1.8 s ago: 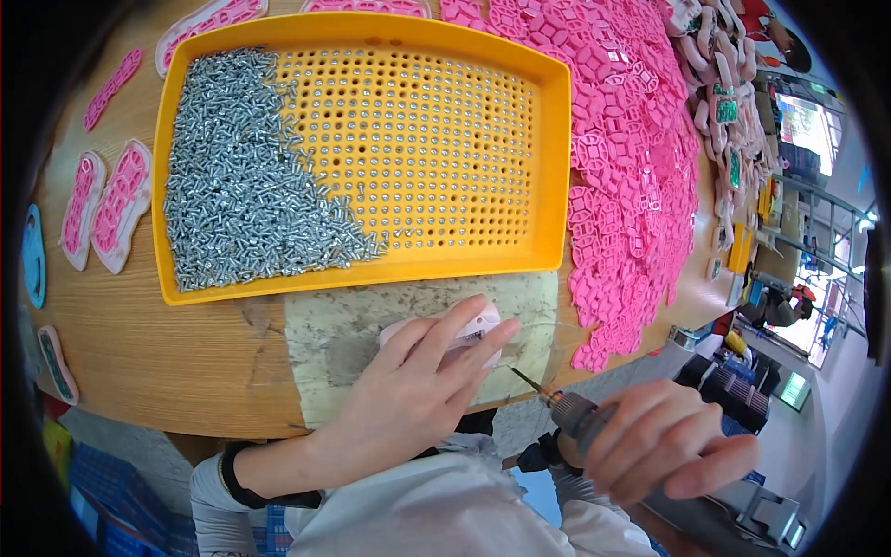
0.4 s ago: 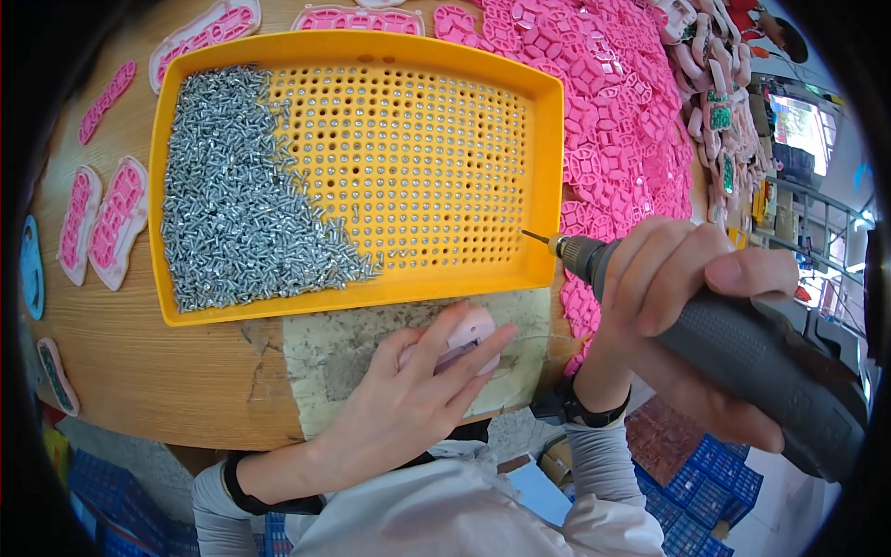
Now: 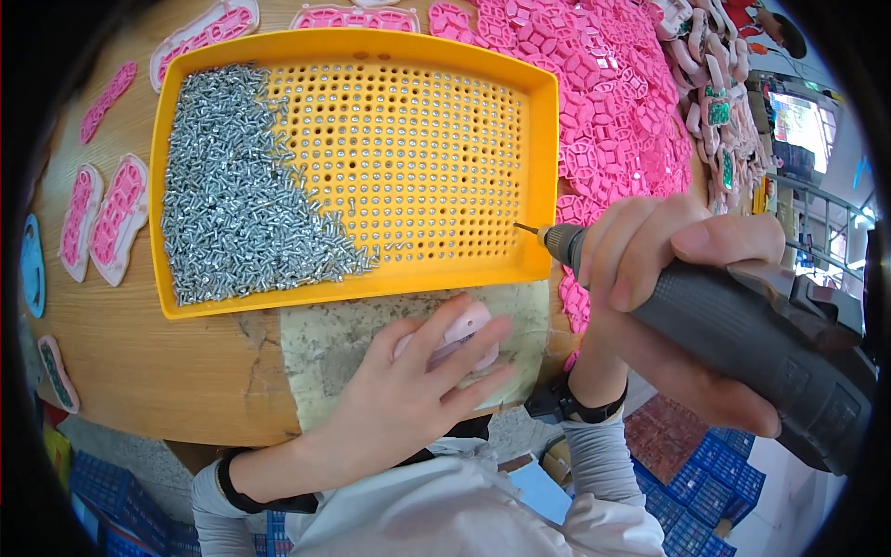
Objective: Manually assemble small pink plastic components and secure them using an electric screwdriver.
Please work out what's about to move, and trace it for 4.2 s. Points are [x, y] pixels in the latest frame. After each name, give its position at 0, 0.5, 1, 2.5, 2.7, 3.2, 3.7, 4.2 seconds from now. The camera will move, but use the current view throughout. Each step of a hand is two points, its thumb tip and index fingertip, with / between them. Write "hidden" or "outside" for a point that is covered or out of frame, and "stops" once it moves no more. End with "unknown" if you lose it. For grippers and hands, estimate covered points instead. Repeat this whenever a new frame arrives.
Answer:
grey electric screwdriver: [717, 323] [553, 501] [499, 493] [727, 321] stops
pink front shell with buttons: [120, 219] [120, 219] [120, 219] [120, 219] [120, 219] [105, 255] [324, 414] [436, 368]
pink back shell with circuit board: hidden hidden hidden hidden hidden [729, 61] [595, 344] [471, 453]
left hand: [452, 395]/[495, 362] [423, 393]/[461, 331] [433, 388]/[467, 333] [168, 278]/[116, 201] [164, 279]/[108, 201] [168, 276]/[101, 211] [315, 424]/[278, 389] [425, 465]/[465, 468]
right hand: [746, 474]/[718, 226] outside outside [667, 68]/[686, 61] [675, 25]/[701, 39] [718, 59]/[747, 69] [576, 364]/[645, 332] [490, 450]/[488, 366]

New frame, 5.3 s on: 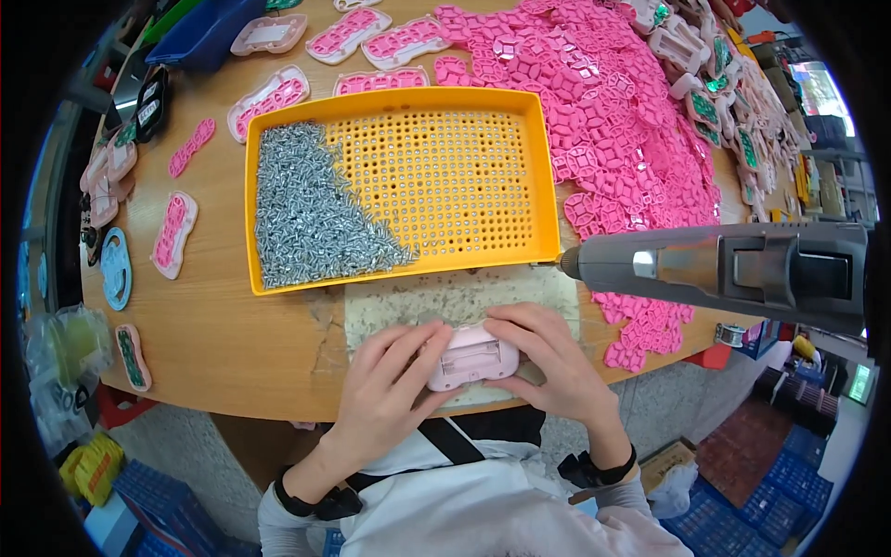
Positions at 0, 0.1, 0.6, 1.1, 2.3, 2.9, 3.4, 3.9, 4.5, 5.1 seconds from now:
grey electric screwdriver: [717, 267] [717, 267] [717, 267] [730, 271] [676, 378] [526, 418] [665, 394] [694, 244] [695, 245] [710, 396]
pink back shell with circuit board: [468, 358] [469, 357] [469, 344] [484, 336] stops
left hand: [448, 388]/[446, 332] [448, 388]/[448, 333] [462, 396]/[512, 359] [492, 388]/[534, 343] [500, 398]/[538, 349] [512, 398]/[544, 340] [504, 400]/[539, 347] [500, 396]/[538, 343] [500, 393]/[539, 341] [498, 396]/[537, 352]
right hand: [494, 381]/[490, 324] [495, 380]/[491, 327] [583, 357]/[611, 284] [777, 351]/[733, 203] [755, 513]/[718, 332] [480, 466]/[474, 429] [683, 500]/[643, 395] [741, 359]/[631, 150] [738, 349]/[638, 139] [726, 525]/[722, 349]

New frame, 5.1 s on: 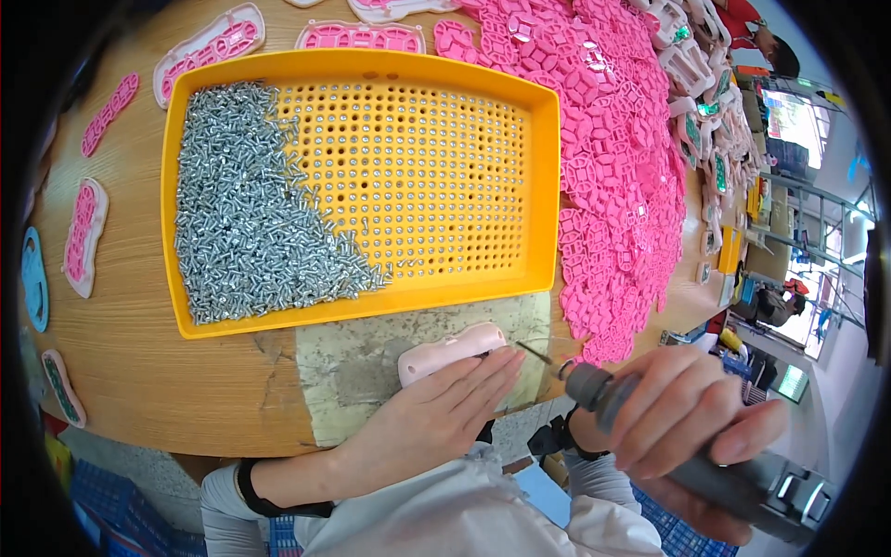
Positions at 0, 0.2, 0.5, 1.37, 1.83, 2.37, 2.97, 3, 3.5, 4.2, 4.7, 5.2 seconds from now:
grey electric screwdriver: [696, 448] [681, 442] [675, 436] [728, 297] [722, 299] [657, 480] [611, 481] [612, 482] [722, 301] [729, 331] [565, 516] [511, 545]
left hand: [463, 415]/[505, 371] [465, 414]/[501, 373] [464, 416]/[497, 378] [461, 414]/[505, 364] [464, 412]/[506, 363] [464, 403]/[482, 374] [465, 403]/[475, 376] [466, 403]/[475, 376] [459, 404]/[481, 371] [440, 413]/[471, 372] [422, 404]/[439, 349] [426, 406]/[446, 350]
right hand: outside/[736, 444] [690, 545]/[690, 421] [667, 532]/[660, 411] [765, 427]/[743, 230] [757, 415]/[726, 220] [639, 507]/[639, 483] [576, 508]/[585, 498] [585, 515]/[594, 504] [755, 435]/[743, 232] [782, 432]/[788, 318] [559, 552]/[574, 537] [504, 547]/[503, 537]

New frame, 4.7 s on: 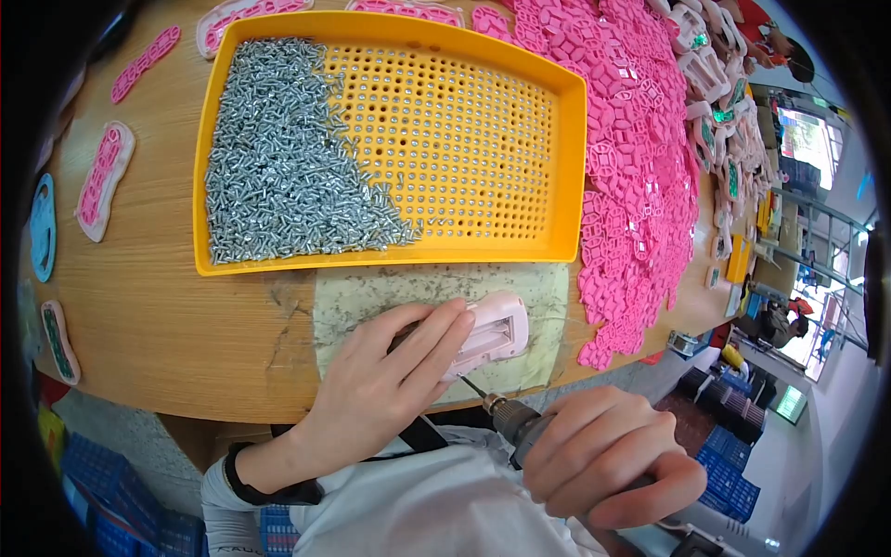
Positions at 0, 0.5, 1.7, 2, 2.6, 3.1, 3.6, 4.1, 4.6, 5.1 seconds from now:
grey electric screwdriver: [599, 480] [553, 502] [769, 158] stops
pink front shell with buttons: [104, 180] [104, 180] [108, 186] [126, 250] [446, 329] [436, 321] [436, 321] hidden hidden hidden
pink back shell with circuit board: hidden hidden hidden hidden [591, 361] [500, 438] [461, 383] [451, 345] [451, 341] [461, 341]
left hand: [438, 378]/[462, 318] [441, 381]/[469, 319] [127, 210]/[83, 159] [149, 274]/[84, 226] [433, 377]/[468, 312] [456, 454]/[458, 378] [415, 413]/[438, 371] [412, 383]/[439, 324] [405, 378]/[420, 317] [427, 376]/[469, 333]
right hand: [586, 526]/[604, 507] [526, 522]/[525, 510] [690, 172]/[700, 158] [697, 164]/[716, 151] [539, 395]/[639, 326] [479, 505]/[521, 408] [493, 425]/[518, 350] [480, 369]/[492, 310] [480, 366]/[494, 307] [478, 366]/[488, 312]

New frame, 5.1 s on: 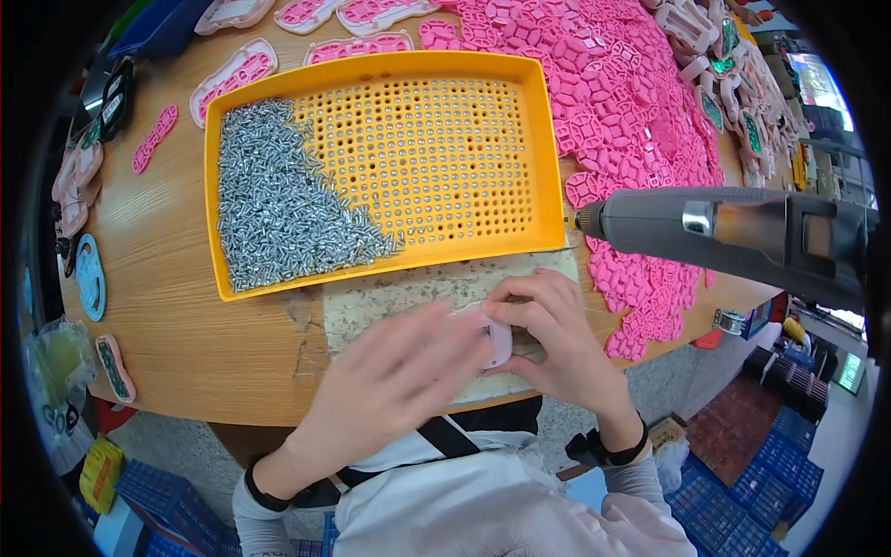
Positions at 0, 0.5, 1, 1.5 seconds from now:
grey electric screwdriver: [731, 234] [731, 234] [758, 283] [743, 248]
pink back shell with circuit board: [466, 341] [456, 325] [467, 320] [469, 325]
left hand: [437, 378]/[467, 332] [472, 373]/[517, 330] [485, 375]/[527, 323] [486, 378]/[527, 325]
right hand: [493, 365]/[488, 311] [679, 207]/[703, 86] [849, 406]/[785, 102] [778, 386]/[672, 76]

